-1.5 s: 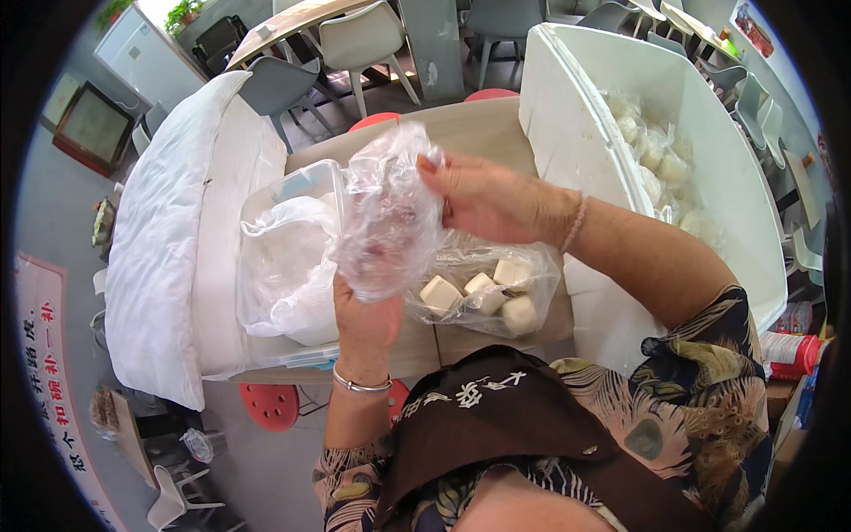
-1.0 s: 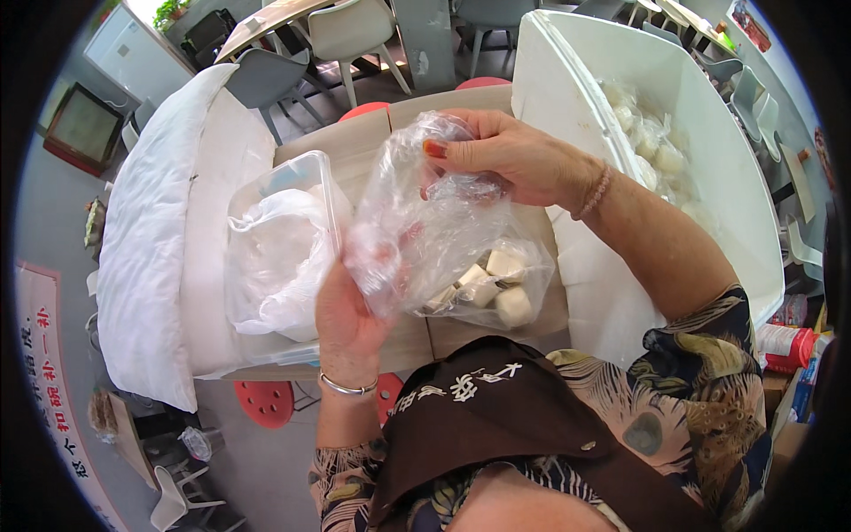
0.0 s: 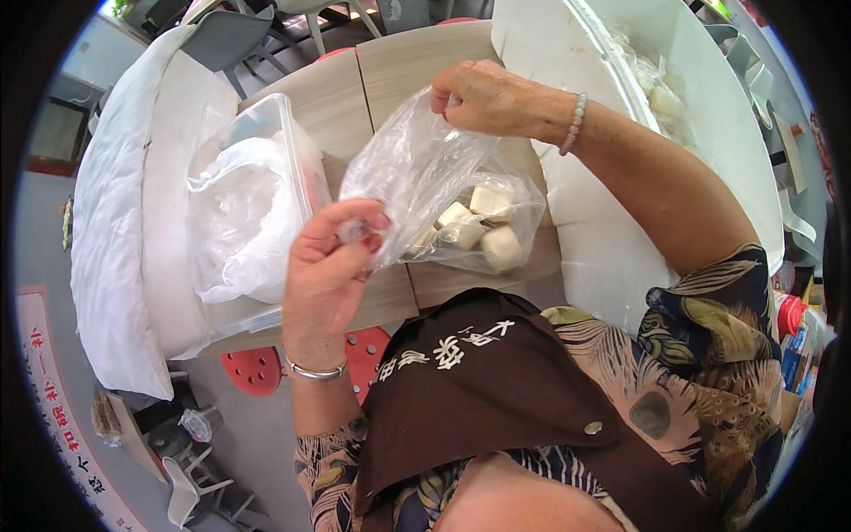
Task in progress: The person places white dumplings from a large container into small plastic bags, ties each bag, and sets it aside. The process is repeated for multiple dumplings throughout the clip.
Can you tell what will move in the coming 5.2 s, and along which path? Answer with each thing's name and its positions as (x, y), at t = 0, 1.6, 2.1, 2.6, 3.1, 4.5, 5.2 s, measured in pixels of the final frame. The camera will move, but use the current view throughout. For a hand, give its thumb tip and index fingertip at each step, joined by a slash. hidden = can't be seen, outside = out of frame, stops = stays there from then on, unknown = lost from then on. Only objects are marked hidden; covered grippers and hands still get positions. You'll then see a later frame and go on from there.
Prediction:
small clear plastic bag: (412, 173) (446, 240) (420, 230) (437, 237) (441, 219) (401, 164) (401, 197)
white steamed bun: (420, 238) (425, 236) (397, 216) (405, 230) (419, 226) (387, 175) (398, 206)
white steamed bun: (459, 225) (449, 224) (422, 187) (438, 193) (443, 196) (414, 140) (390, 178)
left hand: (366, 241)/(363, 187) (434, 251)/(413, 226) (392, 222)/(385, 214) (416, 240)/(397, 220) (415, 253)/(421, 231) (361, 188)/(387, 184) (426, 239)/(410, 249)
right hand: (453, 116)/(450, 113) (463, 238)/(456, 207) (439, 202)/(432, 170) (445, 217)/(447, 186) (470, 217)/(460, 185) (391, 104)/(411, 125) (384, 198)/(367, 156)

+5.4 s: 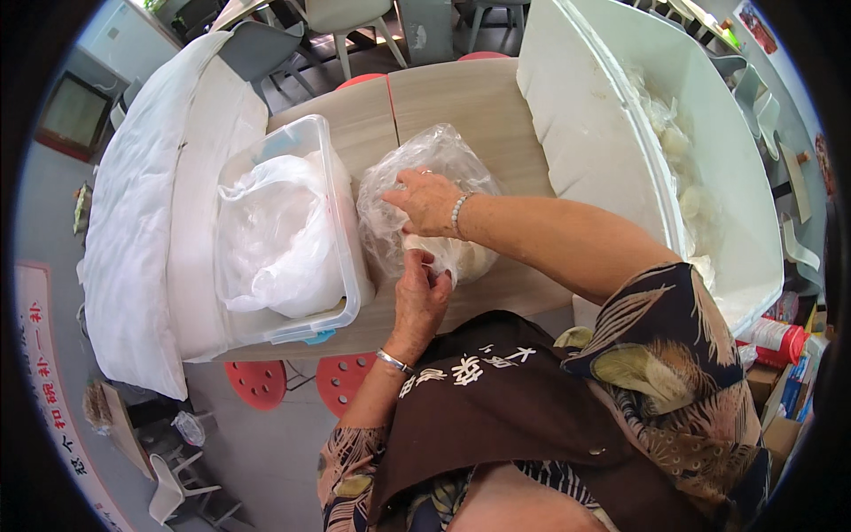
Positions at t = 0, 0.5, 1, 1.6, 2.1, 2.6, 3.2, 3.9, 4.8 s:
small clear plastic bag: (423, 233) (425, 232) (449, 216) (474, 198) (460, 190) (419, 200) (432, 223) (426, 252) (426, 254)
white steamed bun: (420, 245) (421, 242) (448, 232) (481, 225) (471, 210) (416, 218) (449, 229) (418, 252) (421, 281)
white steamed bun: (413, 210) (412, 212) (449, 189) (469, 181) (477, 162) (449, 202) (484, 226) (460, 269) (447, 250)
left hand: (445, 272)/(432, 262) (433, 284)/(428, 266) (432, 285)/(422, 284) (440, 306)/(420, 310) (399, 273)/(398, 257) (328, 152)/(319, 175) (399, 172)/(403, 151) (321, 200)/(309, 209) (359, 205)/(400, 185)
right hand: (405, 229)/(385, 201) (416, 194)/(416, 198) (439, 111)/(445, 132) (447, 70)/(435, 82) (452, 63)/(447, 74) (457, 112)/(400, 93) (416, 188)/(371, 159) (441, 241)/(472, 220) (423, 198)/(377, 191)

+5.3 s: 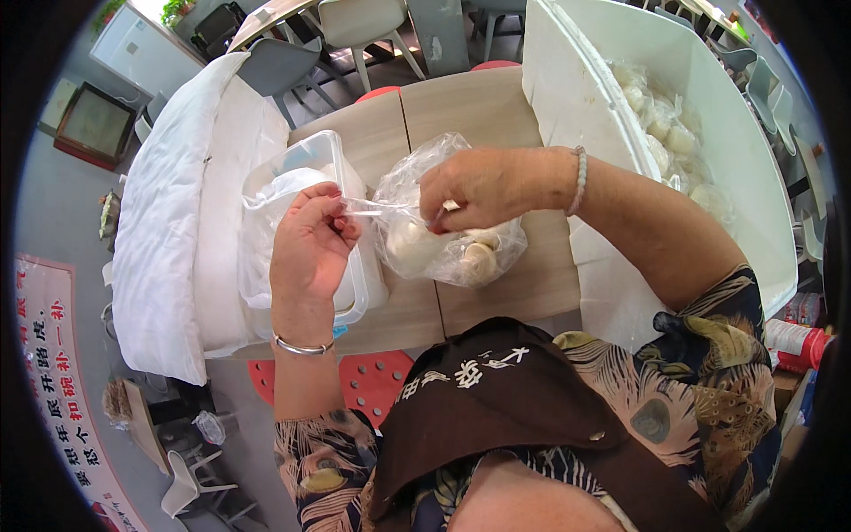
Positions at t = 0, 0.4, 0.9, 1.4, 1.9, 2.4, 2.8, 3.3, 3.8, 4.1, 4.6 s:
small clear plastic bag: (412, 237) (400, 227) (485, 78) hidden hidden hidden hidden hidden hidden hidden hidden
small clear plastic bag: hidden hidden hidden hidden hidden (271, 223) (342, 159) (381, 190) (411, 172) (401, 194) (406, 182)
left hand: (332, 198)/(336, 190) (317, 199)/(315, 195) (293, 231)/(298, 202) (279, 266)/(282, 253) (299, 242)/(295, 239) (243, 222)/(241, 225) (266, 200)/(264, 199) (276, 193)/(282, 191) (323, 203)/(326, 191) (306, 208)/(320, 201) (314, 215)/(337, 198)
right hand: (439, 232)/(439, 228) (424, 255)/(441, 224) (549, 33)/(557, 37) (640, 70)/(643, 66) (458, 223)/(470, 208) (463, 205)/(477, 194) (398, 197)/(387, 113) (427, 152)/(420, 151) (417, 145)/(408, 160) (419, 126)/(424, 150) (427, 113)/(435, 142)

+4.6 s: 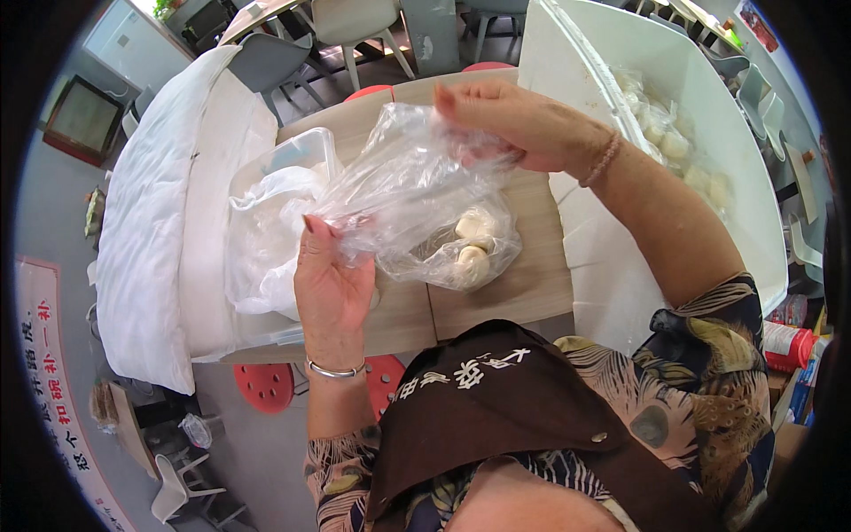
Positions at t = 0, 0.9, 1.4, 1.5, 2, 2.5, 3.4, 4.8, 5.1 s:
small clear plastic bag: (406, 184) (430, 189) (469, 259) (484, 263) (495, 258) (496, 255) (454, 262) (420, 271) (451, 294)
large clear plastic bag: (445, 229) (445, 229) (445, 229) (445, 229) (452, 187) (456, 198) (430, 220) (423, 232) (422, 220)
white steamed bun: (477, 226) (477, 226) (479, 221) (479, 220) (480, 215) (488, 209) (447, 223) (414, 277) (438, 292)
left hand: (307, 218)/(331, 200) (380, 229)/(377, 218) (459, 275)/(465, 280) (480, 288)/(480, 289) (501, 294)/(490, 290) (484, 281)/(478, 258) (454, 241)/(450, 228) (386, 272)/(406, 253) (417, 291)/(420, 253)
right hand: (432, 112)/(437, 142) (453, 114)/(431, 102) (461, 232)/(460, 231) (480, 233)/(474, 230) (493, 227)/(486, 202) (498, 224)/(494, 194) (477, 235)/(459, 216) (479, 290)/(457, 252) (476, 289)/(449, 258)

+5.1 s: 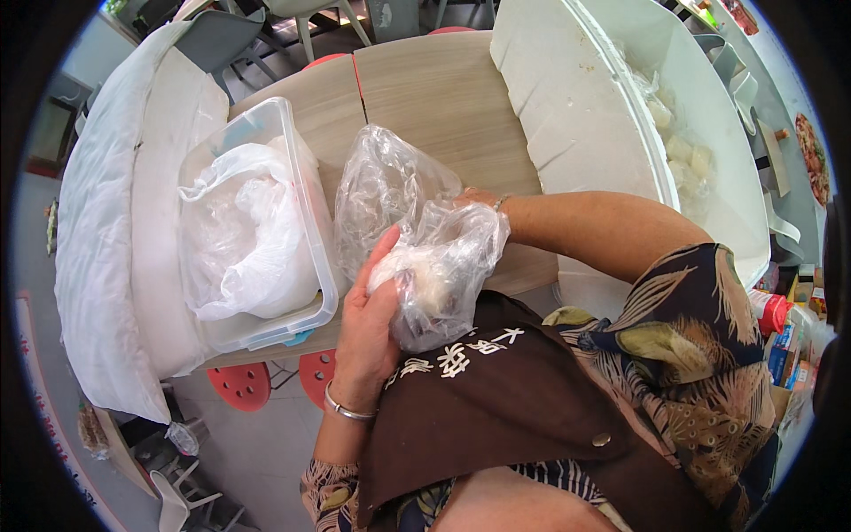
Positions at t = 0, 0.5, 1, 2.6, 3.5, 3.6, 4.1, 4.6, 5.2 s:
small clear plastic bag: (436, 277) (407, 215) (390, 199) (407, 219) (412, 172) (408, 163) (390, 144) (418, 163) (387, 180)
large clear plastic bag: (392, 193) (404, 202) (427, 212) stops
white steamed bun: (423, 277) (403, 225) (392, 210) (365, 222) (395, 205) (390, 195) (379, 158) (430, 181) (382, 196)
white steamed bun: hidden (442, 200) (447, 131) (433, 212) (459, 168) (458, 166) (460, 140) (491, 155) (445, 172)
left hand: (398, 277)/(396, 232) (377, 218)/(393, 203) (355, 215)/(363, 189) (380, 248)/(350, 189) (337, 215)/(357, 174) (314, 193)/(336, 138) (267, 124)/(267, 107) (389, 115)/(408, 103) (282, 164)/(275, 177)
right hand: (454, 264)/(421, 232) (465, 220)/(424, 169) (428, 146)/(417, 119) (460, 154)/(459, 162) (413, 56)/(414, 73) (411, 44)/(416, 66) (405, 31)/(383, 57) (377, 139)/(382, 133) (415, 148)/(432, 160)

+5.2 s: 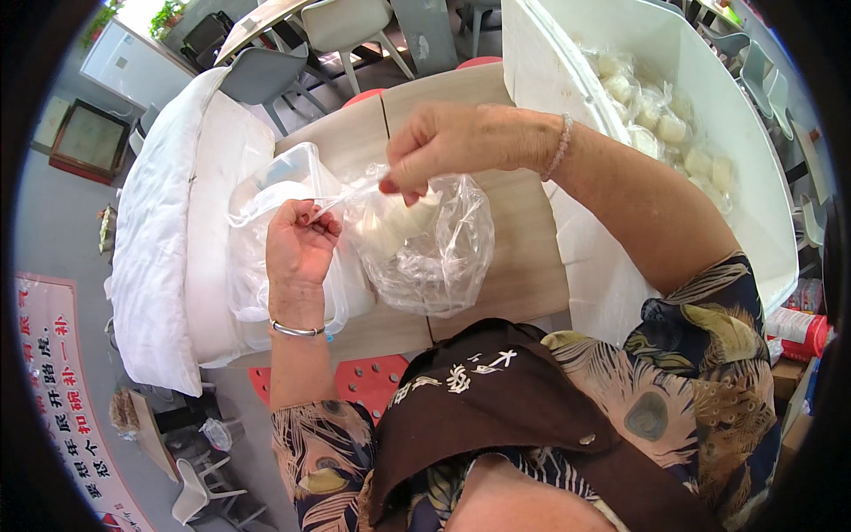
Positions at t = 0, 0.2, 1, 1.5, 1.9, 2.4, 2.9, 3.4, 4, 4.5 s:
small clear plastic bag: (386, 215) (391, 199) (397, 222) (379, 224) (405, 216) (595, 23) hidden hidden hidden hidden
large clear plastic bag: (425, 242) (425, 242) (425, 242) (425, 242) (425, 242) (425, 242) (402, 200) (324, 187) (364, 155) (368, 219)
white steamed bun: (382, 229) (382, 211) (395, 232) (375, 238) hidden hidden hidden hidden hidden hidden
white steamed bun: (415, 210) (416, 185) (422, 219) (391, 204) hidden hidden hidden hidden hidden hidden
left hand: (308, 201)/(302, 212) (300, 193)/(299, 204) (327, 190)/(337, 186) (301, 195)/(293, 193) (351, 184)/(351, 141) (457, 302)/(450, 257) (387, 238)/(387, 216) (318, 244)/(338, 208) (361, 260)/(373, 246) (342, 243)/(372, 211)
right hand: (391, 192)/(414, 199) (375, 142)/(364, 165) (384, 201)/(385, 198) (427, 262)/(446, 244) (388, 215)/(407, 189) outside (578, 103)/(573, 101) (408, 156)/(394, 120) (430, 59)/(419, 85) (382, 163)/(395, 219)

